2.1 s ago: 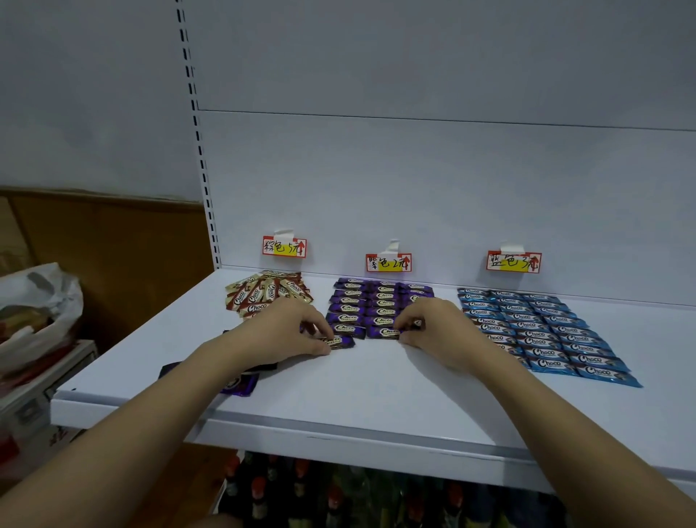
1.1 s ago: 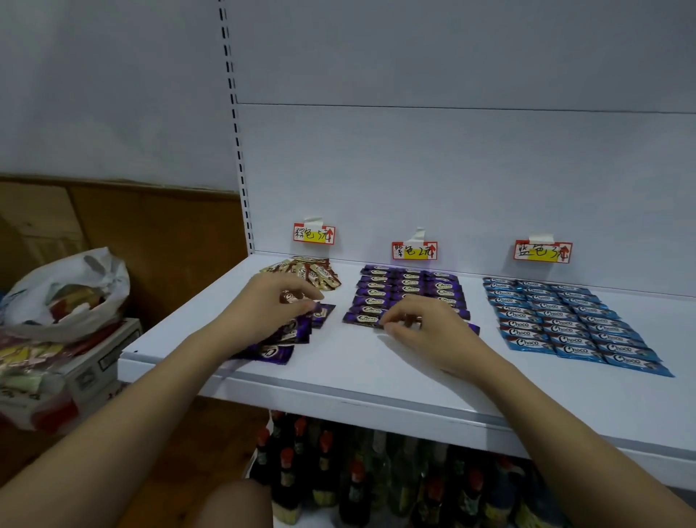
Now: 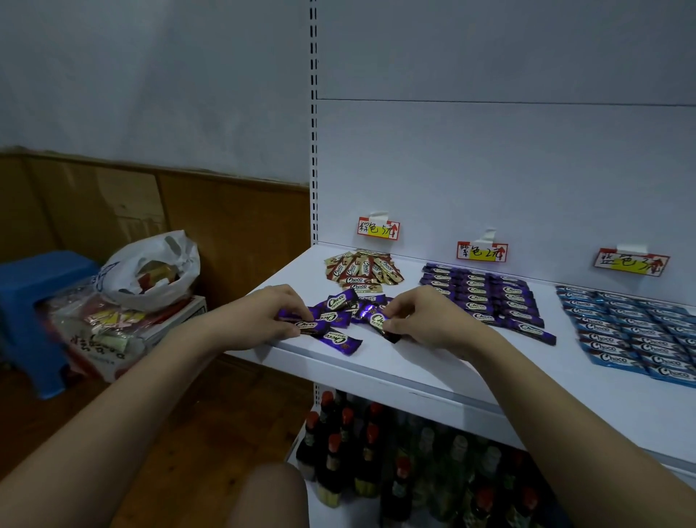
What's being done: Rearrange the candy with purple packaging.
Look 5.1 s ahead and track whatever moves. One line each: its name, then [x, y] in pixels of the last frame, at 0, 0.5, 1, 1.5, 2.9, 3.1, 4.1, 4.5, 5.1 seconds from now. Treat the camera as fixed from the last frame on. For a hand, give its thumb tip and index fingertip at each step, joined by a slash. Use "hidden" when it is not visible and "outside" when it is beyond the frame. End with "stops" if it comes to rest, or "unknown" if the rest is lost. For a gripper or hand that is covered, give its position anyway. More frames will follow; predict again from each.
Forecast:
purple Choco candy packet: [298, 318] [403, 281] [507, 301] [510, 313] [500, 316] stops
purple Choco candy packet: [380, 321] [473, 283] [546, 299] [536, 329] [533, 333] [533, 333] [533, 333] hidden hidden
purple Choco candy packet: [337, 340] [337, 340] [337, 340] [337, 340] [337, 340] [339, 339] [349, 335] [399, 304] [450, 332]
purple Choco candy packet: hidden hidden hidden hidden hidden hidden [376, 309] [440, 301] [508, 350]
left hand: [302, 327]/[318, 319] [393, 284]/[400, 270] [491, 309]/[495, 301] [492, 331]/[494, 320] [502, 273]/[501, 279] [493, 255]/[493, 266] [342, 333]/[349, 324] [396, 308]/[401, 283] [428, 326]/[439, 319]
right hand: [383, 323]/[381, 321] [475, 287]/[470, 281] [549, 300]/[539, 296] [529, 332]/[530, 328] [525, 308]/[514, 305] [495, 298]/[484, 294] [373, 306]/[375, 310] [441, 304]/[437, 293] [509, 339]/[508, 340]

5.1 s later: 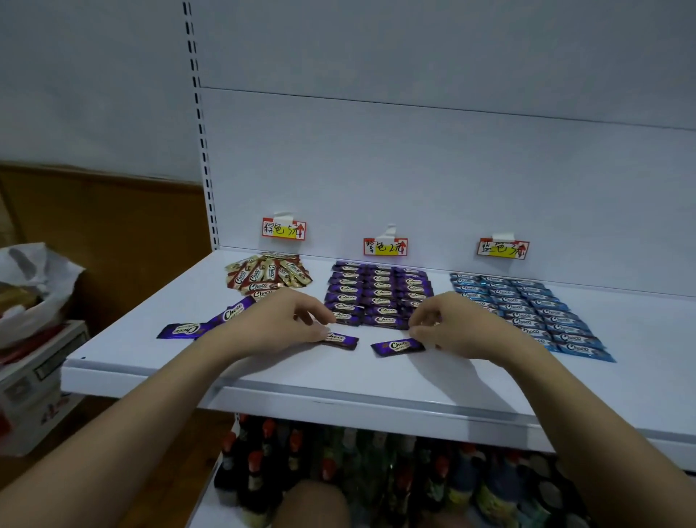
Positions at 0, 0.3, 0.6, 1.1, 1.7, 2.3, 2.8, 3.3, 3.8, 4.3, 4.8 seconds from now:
purple Choco candy packet: [336, 340] [335, 340] [343, 328] stops
purple Choco candy packet: [398, 346] [395, 348] [387, 326] [390, 331] [394, 337] stops
purple Choco candy packet: [233, 311] [233, 311] [233, 311] [227, 306] [220, 299] [337, 306] [345, 325] [347, 340] stops
purple Choco candy packet: hidden hidden hidden hidden [242, 311] [385, 284] [431, 326] [432, 334] stops
left hand: [332, 328]/[342, 320] [332, 342]/[344, 329] [341, 332]/[348, 320] [281, 293]/[288, 288] [223, 299]/[221, 288] [328, 307]/[338, 299] [342, 322]/[351, 315] [344, 329]/[352, 328] [349, 345]/[360, 340] [303, 302]/[318, 300] [196, 327]/[210, 319]
right hand: [407, 330]/[407, 331] [397, 352]/[386, 345] [390, 334]/[386, 326] [346, 314]/[342, 314] [257, 311]/[260, 312] [379, 294]/[378, 297] [435, 327]/[436, 322] [418, 327]/[413, 326] [416, 333]/[411, 330] [393, 310]/[388, 304] [223, 326]/[223, 316]

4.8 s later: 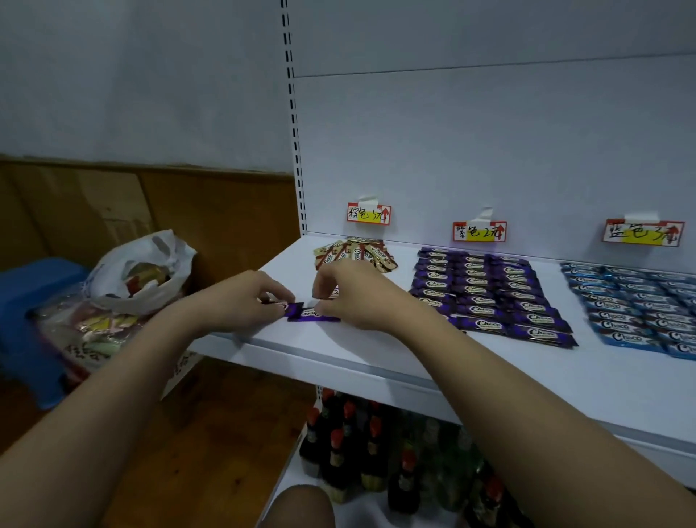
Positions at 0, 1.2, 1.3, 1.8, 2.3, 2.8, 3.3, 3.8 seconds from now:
purple Choco candy packet: [280, 307] [467, 303] [483, 320] [494, 347] [492, 343] [484, 340] [482, 340] hidden
purple Choco candy packet: [312, 312] [528, 298] [543, 307] [561, 323] [546, 345] [547, 352] hidden hidden
purple Choco candy packet: [332, 293] [332, 293] [332, 293] [332, 293] [332, 293] [332, 293] [336, 294] [318, 273]
left hand: [289, 303]/[301, 297] [459, 302]/[461, 291] [475, 318]/[480, 304] [480, 319]/[488, 310] [488, 341]/[492, 332] [495, 332]/[495, 321] [338, 285]/[340, 274] [311, 272]/[314, 263]
right hand: [314, 303]/[313, 294] [528, 297]/[533, 296] [545, 307]/[549, 302] [573, 325]/[571, 318] [548, 342]/[548, 337] [561, 321]/[553, 321] [399, 286]/[395, 284] [356, 289]/[354, 281]

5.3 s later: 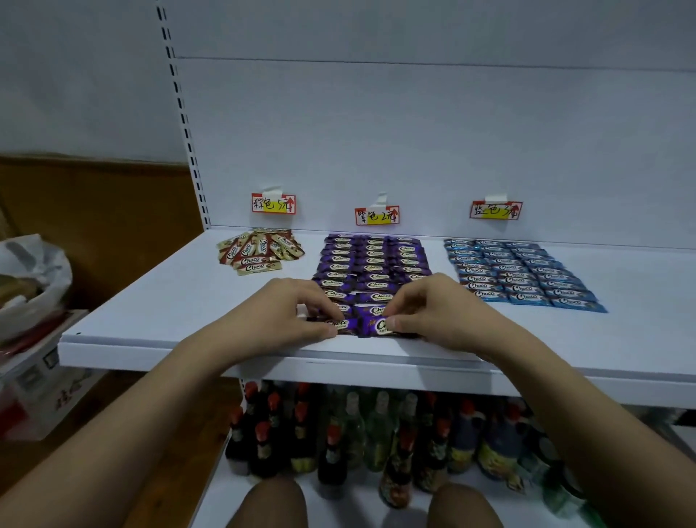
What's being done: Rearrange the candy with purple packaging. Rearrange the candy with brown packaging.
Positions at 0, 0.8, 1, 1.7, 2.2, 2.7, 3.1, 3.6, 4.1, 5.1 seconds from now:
purple Choco candy packet: hidden hidden [269, 301] [333, 285] [430, 322] [425, 328] hidden hidden hidden hidden
pile of brown and gold Choco candy packets: [260, 249] [260, 249] [260, 249] [260, 249] [260, 249] [260, 249] [260, 249] [261, 247] [261, 254] [237, 291]
left hand: [340, 326]/[348, 314] [332, 308]/[340, 294] [275, 284]/[273, 273] [314, 289]/[312, 273] [334, 322]/[312, 282] [334, 312]/[311, 278] [285, 258]/[272, 254] [270, 259]/[228, 231] [280, 259]/[269, 232] [208, 275]/[204, 273]
right hand: [384, 320]/[385, 322] [371, 310]/[365, 308] [356, 281]/[349, 285] [331, 281]/[333, 280] [431, 317]/[427, 320] [381, 256]/[376, 257] [291, 250]/[291, 248] [282, 236]/[288, 230] [264, 231]/[265, 243] [227, 247]/[233, 246]

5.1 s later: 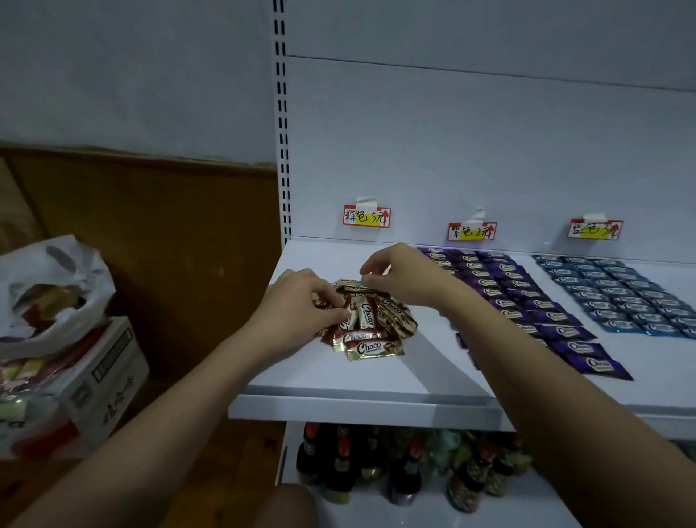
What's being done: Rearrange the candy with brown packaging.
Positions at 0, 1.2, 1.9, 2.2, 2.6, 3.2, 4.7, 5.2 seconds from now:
brown and gold Choco candy packet: hidden [332, 253] [324, 243] [327, 242] [325, 240] [319, 241] stops
brown and gold Choco candy packet: hidden [369, 264] [347, 246] stops
brown and gold Choco candy packet: hidden hidden hidden hidden hidden [369, 287] [328, 259] [325, 256]
left hand: [351, 308]/[344, 305] [331, 255]/[334, 245] [309, 243]/[321, 252] [320, 244]/[330, 245] [322, 242]/[330, 239] [368, 282]/[369, 282] [324, 257]/[329, 252] [318, 252]/[326, 251]
right hand: [362, 275]/[360, 271] [373, 258]/[372, 246] [363, 242]/[350, 241] [363, 243]/[342, 246] [363, 241]/[349, 245] [384, 259]/[379, 262] [387, 241]/[379, 242] [383, 245]/[373, 251]

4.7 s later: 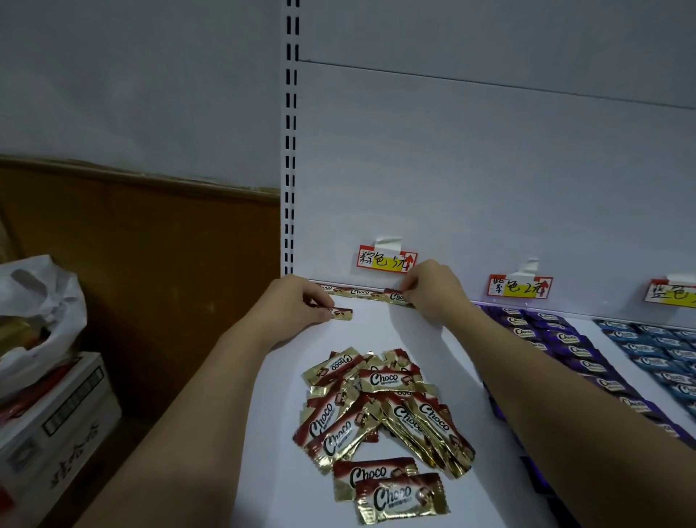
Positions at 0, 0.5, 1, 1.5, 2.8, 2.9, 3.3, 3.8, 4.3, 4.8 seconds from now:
brown and gold Choco candy packet: [336, 314] [332, 309] [332, 303] [329, 299] hidden hidden hidden hidden hidden hidden
brown and gold Choco candy packet: [388, 379] [388, 379] [388, 379] [388, 379] [386, 374] [380, 353] [346, 297] [362, 335] [362, 308] [362, 304]
brown and gold Choco candy packet: hidden hidden hidden hidden [410, 366] [410, 357] [419, 298] [435, 364] [427, 357] [424, 355]
left hand: [331, 311]/[338, 304] [324, 303]/[334, 302] [334, 325]/[340, 305] [346, 327]/[335, 298] [388, 371]/[386, 363] [378, 350]/[380, 345] [351, 297]/[350, 288] [353, 328]/[364, 321] [355, 311]/[362, 301] [353, 301]/[361, 296]
right hand: [410, 291]/[400, 291] [406, 298]/[393, 303] [394, 330]/[380, 319] [400, 333]/[382, 316] [406, 358]/[407, 358] [412, 341]/[412, 345] [440, 286]/[429, 290] [420, 333]/[410, 323] [427, 367]/[417, 342] [430, 363]/[415, 344]

